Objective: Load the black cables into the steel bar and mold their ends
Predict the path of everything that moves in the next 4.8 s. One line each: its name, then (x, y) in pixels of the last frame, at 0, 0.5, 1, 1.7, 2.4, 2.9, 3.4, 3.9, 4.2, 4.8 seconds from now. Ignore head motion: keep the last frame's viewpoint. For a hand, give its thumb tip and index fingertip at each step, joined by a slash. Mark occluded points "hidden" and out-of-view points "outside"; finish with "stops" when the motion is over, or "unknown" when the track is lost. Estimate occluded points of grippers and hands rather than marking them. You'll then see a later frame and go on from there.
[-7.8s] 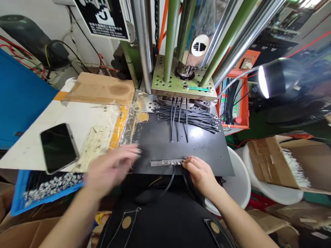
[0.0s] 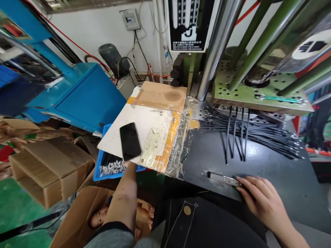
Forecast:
slotted steel bar: (230, 182) (230, 182) (230, 182) (230, 182) (230, 182) (230, 182) (230, 182) (230, 182) (241, 182) (241, 181)
set of black cables: hidden (116, 172) (147, 156) (204, 127) (204, 135) (194, 137) (188, 143) (298, 218) (249, 208) (251, 210)
right hand: (239, 187)/(236, 179) (242, 186)/(237, 176) (253, 182)/(245, 174) (219, 162)/(212, 153) (268, 166)/(262, 158) (265, 168)/(254, 161) outside (270, 190)/(264, 189) (274, 202)/(259, 193) (273, 195)/(262, 192)

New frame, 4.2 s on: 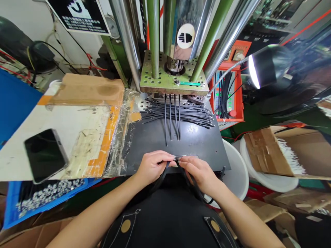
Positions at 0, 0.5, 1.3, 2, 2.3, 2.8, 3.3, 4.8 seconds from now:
slotted steel bar: hidden hidden hidden hidden hidden (173, 99) (199, 135) (195, 139)
set of black cables: (173, 118) (173, 118) (173, 118) (173, 118) (170, 120) (170, 131) (187, 153) hidden
set of black cables: (175, 179) (179, 179) (175, 178) (175, 171) stops
left hand: (174, 164)/(176, 161) (170, 169)/(174, 165) (164, 161)/(170, 159) (160, 123)/(162, 118) (158, 81)/(158, 84) (163, 89)/(161, 94) (191, 121)/(187, 125) (122, 131)/(127, 130)
right hand: (187, 167)/(178, 164) (190, 161)/(184, 162) (191, 162)/(188, 154) (197, 122)/(192, 117) (186, 79)/(184, 74) (189, 107)/(184, 101) (255, 119)/(244, 110) (198, 140)/(196, 131)

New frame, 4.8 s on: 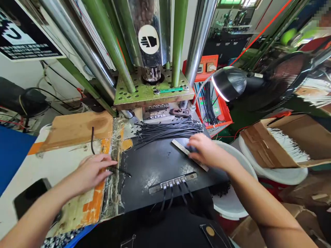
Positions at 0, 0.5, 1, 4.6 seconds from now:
slotted steel bar: (173, 183) (165, 139) hidden hidden
set of black cables: (176, 198) (169, 167) (165, 140) hidden
large bundle of black cables: (168, 131) (168, 131) (168, 131) outside
single black cable: (101, 160) (90, 136) (90, 136) hidden
left hand: (114, 166)/(119, 163) (148, 145)/(151, 139) (144, 111)/(142, 105) unknown
right hand: (191, 156)/(187, 148) (181, 134)/(177, 131) (169, 101)/(164, 99) outside

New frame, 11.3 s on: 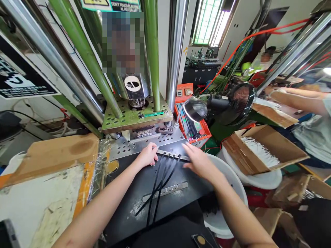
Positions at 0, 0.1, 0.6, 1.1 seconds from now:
slotted steel bar: (172, 156) (166, 154) (173, 168) hidden
set of black cables: (159, 186) (156, 189) (148, 166) hidden
left hand: (160, 148)/(158, 150) (160, 149)/(160, 158) (143, 190)/(145, 172) unknown
right hand: (188, 162)/(184, 147) (175, 158)/(167, 149) (167, 154)/(158, 152) outside

